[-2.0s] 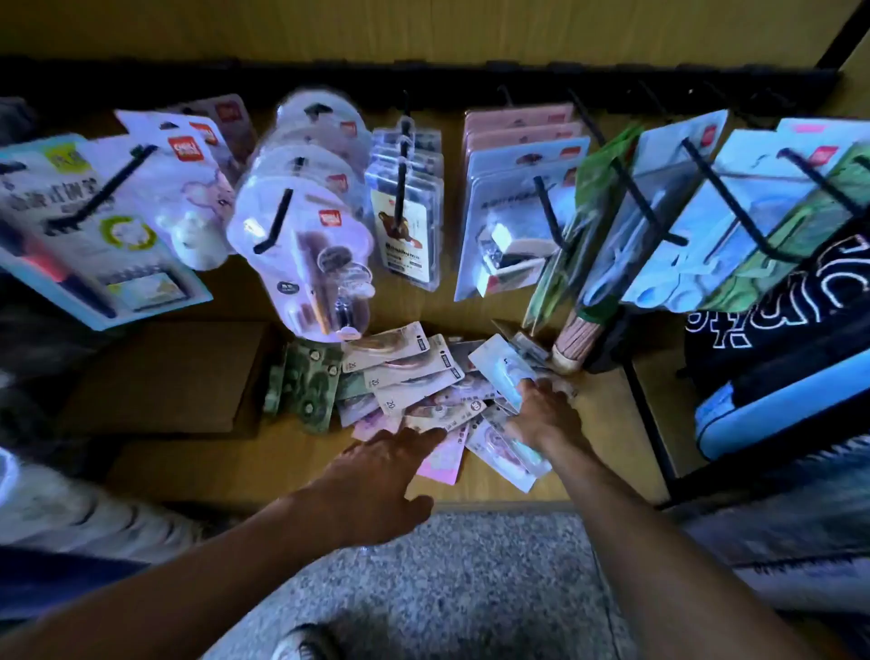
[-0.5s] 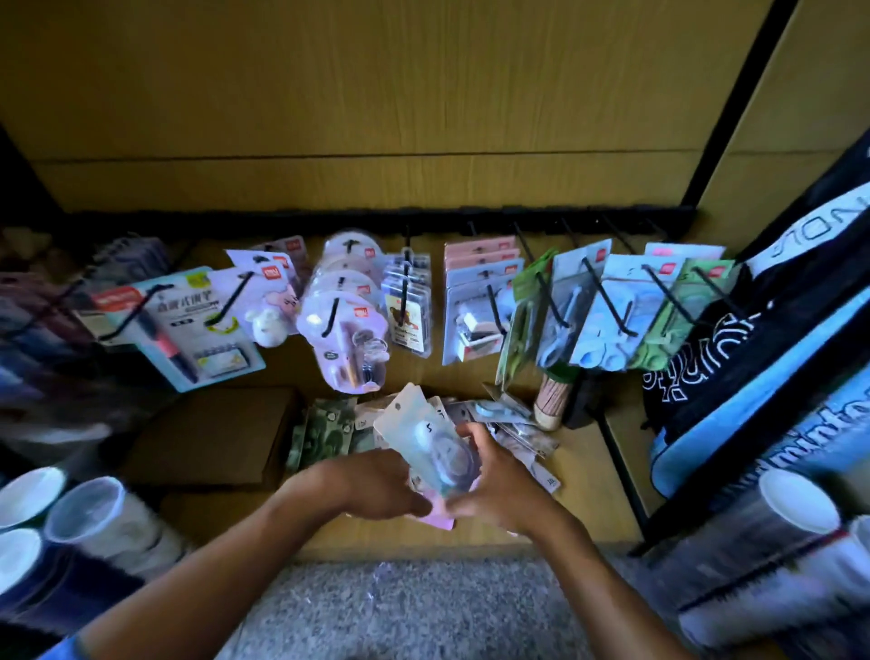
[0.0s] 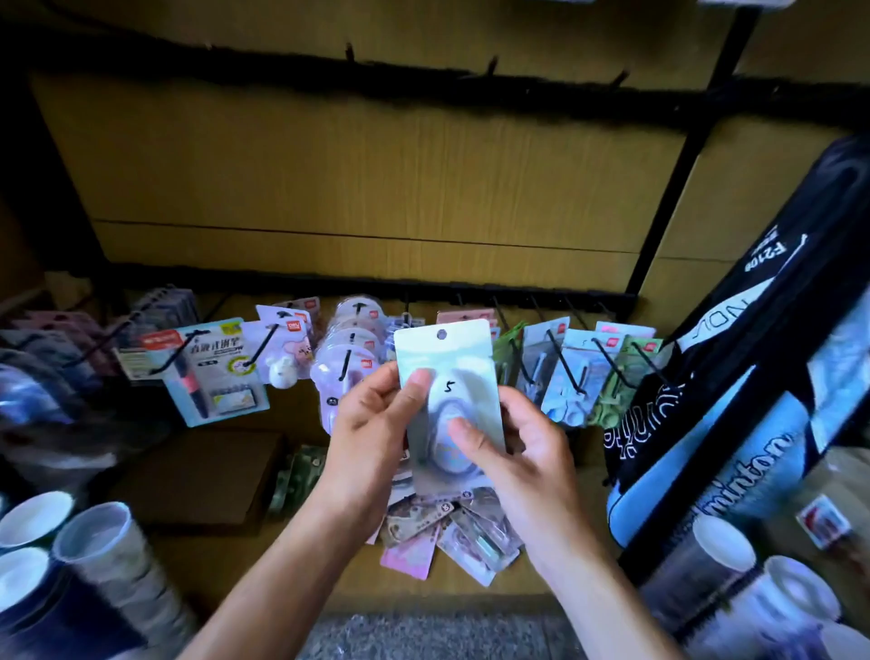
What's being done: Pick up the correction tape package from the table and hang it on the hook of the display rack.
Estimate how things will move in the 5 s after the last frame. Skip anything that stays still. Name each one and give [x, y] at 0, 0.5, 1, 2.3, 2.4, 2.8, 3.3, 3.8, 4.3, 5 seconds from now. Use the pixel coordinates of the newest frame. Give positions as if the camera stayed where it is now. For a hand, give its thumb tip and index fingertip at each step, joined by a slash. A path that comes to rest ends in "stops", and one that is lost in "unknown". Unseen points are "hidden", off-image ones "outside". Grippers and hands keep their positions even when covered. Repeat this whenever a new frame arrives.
light blue correction tape package marked 5: [450, 406] [521, 368] [807, 179] [793, 179] [765, 173] [724, 161] [724, 141] stops
left hand: [424, 377]/[446, 367] [473, 380]/[494, 375] [695, 215]/[715, 179] [712, 284]/[698, 189] [709, 291]/[700, 197] [646, 307]/[642, 219] [477, 532]/[468, 484] [446, 553]/[442, 515] [447, 550]/[448, 520] [448, 539]/[458, 516]
right hand: [449, 427]/[454, 398] [540, 380]/[539, 365] [835, 195]/[838, 174] [828, 173]/[819, 174] [800, 170]/[794, 173] [743, 182]/[735, 198] [532, 553]/[528, 546] [483, 548]/[503, 528] [473, 500]/[493, 518] [475, 505]/[494, 511]

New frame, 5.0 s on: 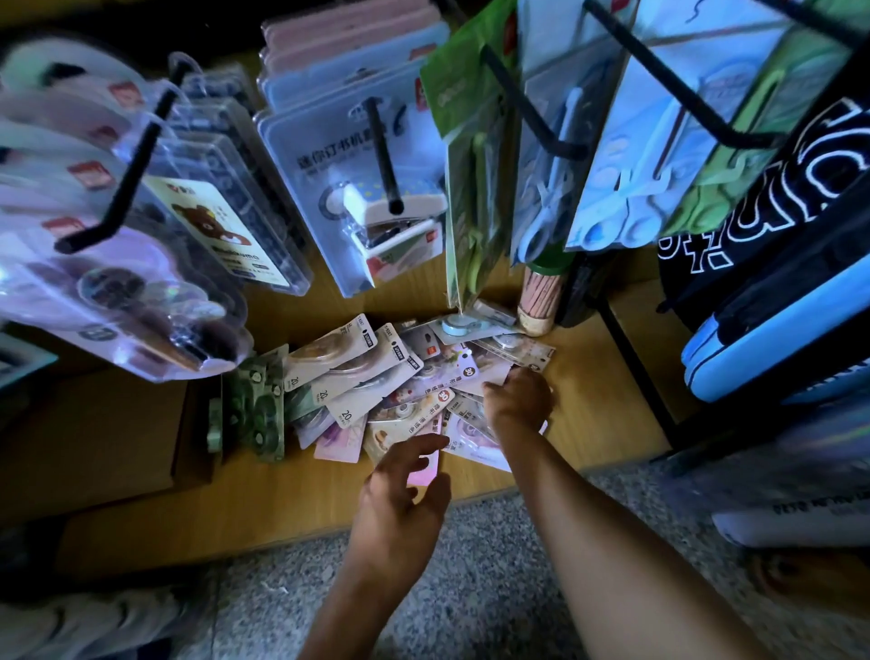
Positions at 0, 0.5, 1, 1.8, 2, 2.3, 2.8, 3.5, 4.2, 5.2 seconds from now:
peach correction tape on white card marked 20: [487, 374] [493, 407] [521, 362] hidden hidden hidden hidden outside outside outside
cartoon correction tape package marked 30: [519, 351] [519, 351] [519, 351] [519, 351] [519, 351] [519, 351] [519, 351] [519, 351] [519, 351] [493, 364]
left hand: [443, 475]/[451, 441] [448, 472]/[462, 447] [468, 363]/[502, 386] unknown
right hand: [483, 381]/[509, 379] [527, 410]/[521, 410] [616, 479]/[616, 467] unknown

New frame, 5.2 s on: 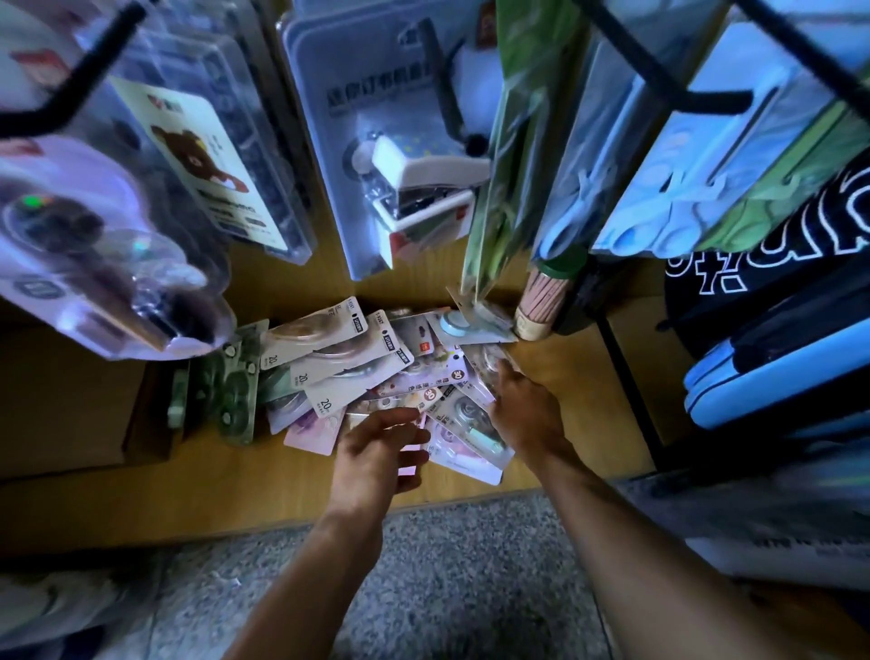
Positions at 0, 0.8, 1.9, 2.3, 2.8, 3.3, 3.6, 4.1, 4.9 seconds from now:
left hand: [404, 435]/[424, 417] [477, 387]/[491, 376] unknown
right hand: [499, 395]/[501, 355] [554, 467]/[540, 459] unknown

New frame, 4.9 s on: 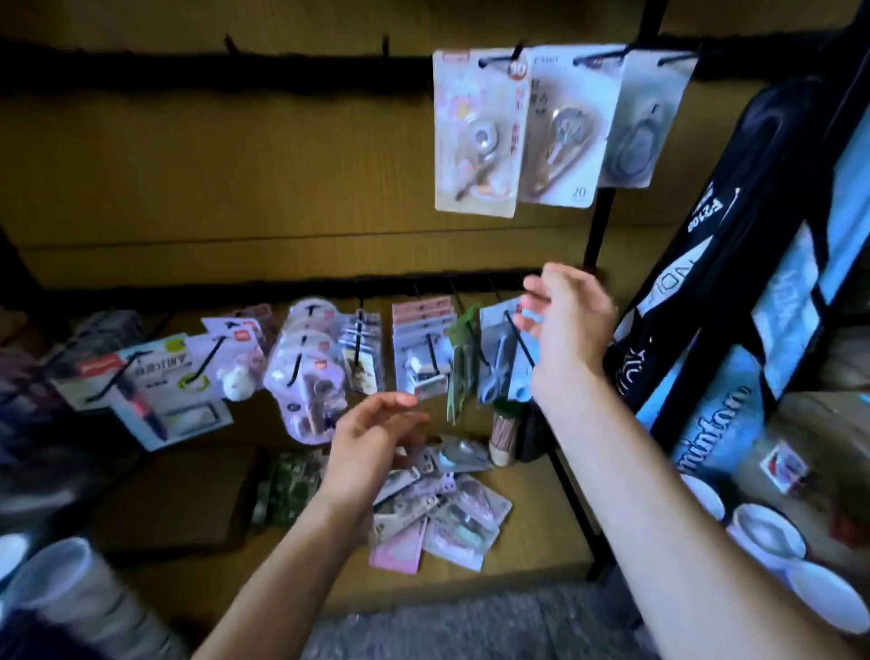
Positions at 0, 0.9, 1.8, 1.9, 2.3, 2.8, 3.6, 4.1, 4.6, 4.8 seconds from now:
green correction tape on white card marked 12: [462, 527] [462, 527] [469, 458] [466, 438] [478, 446] [513, 406] [690, 273] [612, 155] [622, 163] [606, 166]
left hand: [415, 421]/[417, 412] [426, 551]/[425, 519] [435, 467]/[427, 449] [429, 440]/[431, 430] [432, 432]/[437, 426] [475, 371]/[485, 362] [534, 309]/[548, 300] [465, 339]/[478, 326] [474, 340]/[485, 328] [468, 345]/[479, 333]
right hand: [535, 298]/[535, 292] [485, 541]/[492, 548] [489, 491]/[485, 478] [475, 491]/[471, 467] [474, 515]/[475, 479] [518, 423]/[515, 395] [718, 260]/[708, 245] [631, 116]/[628, 107] [661, 99]/[643, 117] [647, 119]/[629, 124]

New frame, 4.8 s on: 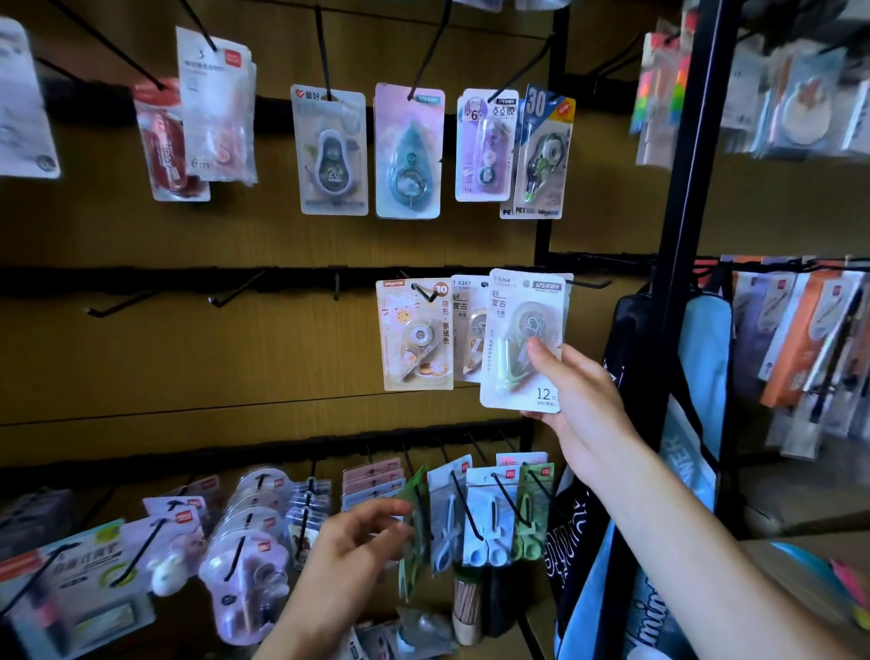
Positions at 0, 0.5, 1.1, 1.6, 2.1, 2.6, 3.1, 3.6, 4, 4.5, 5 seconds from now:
green correction tape on white card marked 12: [525, 340] [513, 348] [488, 330] [477, 332] stops
pink correction tape on white card marked 12: outside outside outside outside outside outside outside outside [494, 560] [523, 350] [508, 344]
left hand: [406, 526]/[416, 513] [407, 541]/[417, 531] [390, 547]/[399, 536] [384, 573]/[395, 563] outside outside outside outside [414, 639]/[408, 565] [420, 545]/[412, 465] [424, 563]/[418, 488]
right hand: [528, 343]/[520, 340] [514, 343]/[511, 347] [484, 335]/[498, 344] [505, 429]/[505, 438] outside outside outside outside [502, 556]/[497, 534] [528, 337]/[520, 339] [512, 329]/[517, 341]

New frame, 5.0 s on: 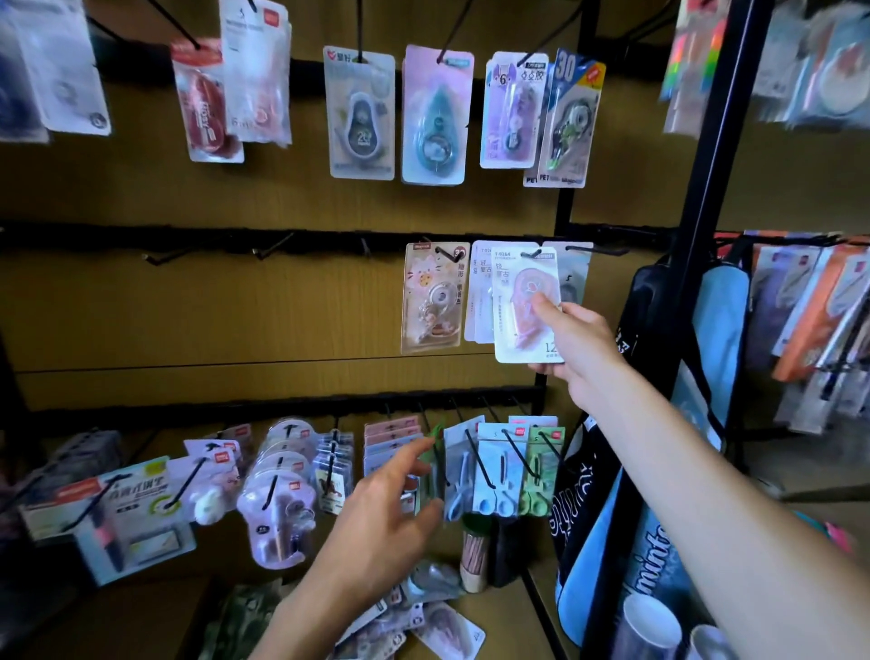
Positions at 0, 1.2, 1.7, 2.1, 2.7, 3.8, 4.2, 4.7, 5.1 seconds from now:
pink correction tape on white card marked 12: [527, 305] hidden hidden hidden hidden [493, 302] stops
pink correction tape on white card marked 20: [450, 633] [450, 633] [442, 631] [447, 651] [453, 634] [508, 498] [553, 324] [536, 315] [518, 305]
left hand: [444, 496]/[440, 432] [362, 649]/[370, 619] outside outside/[365, 656] [393, 634]/[402, 604] [459, 522]/[466, 502] [450, 500]/[445, 458] [425, 520]/[429, 481] [417, 533]/[423, 495]
right hand: [531, 292]/[536, 304] [447, 641]/[454, 644] [449, 653]/[460, 626] outside/[472, 646] [462, 639]/[462, 639] [509, 502]/[507, 492] [557, 323]/[548, 330] [542, 311]/[533, 321] [525, 302]/[529, 316]

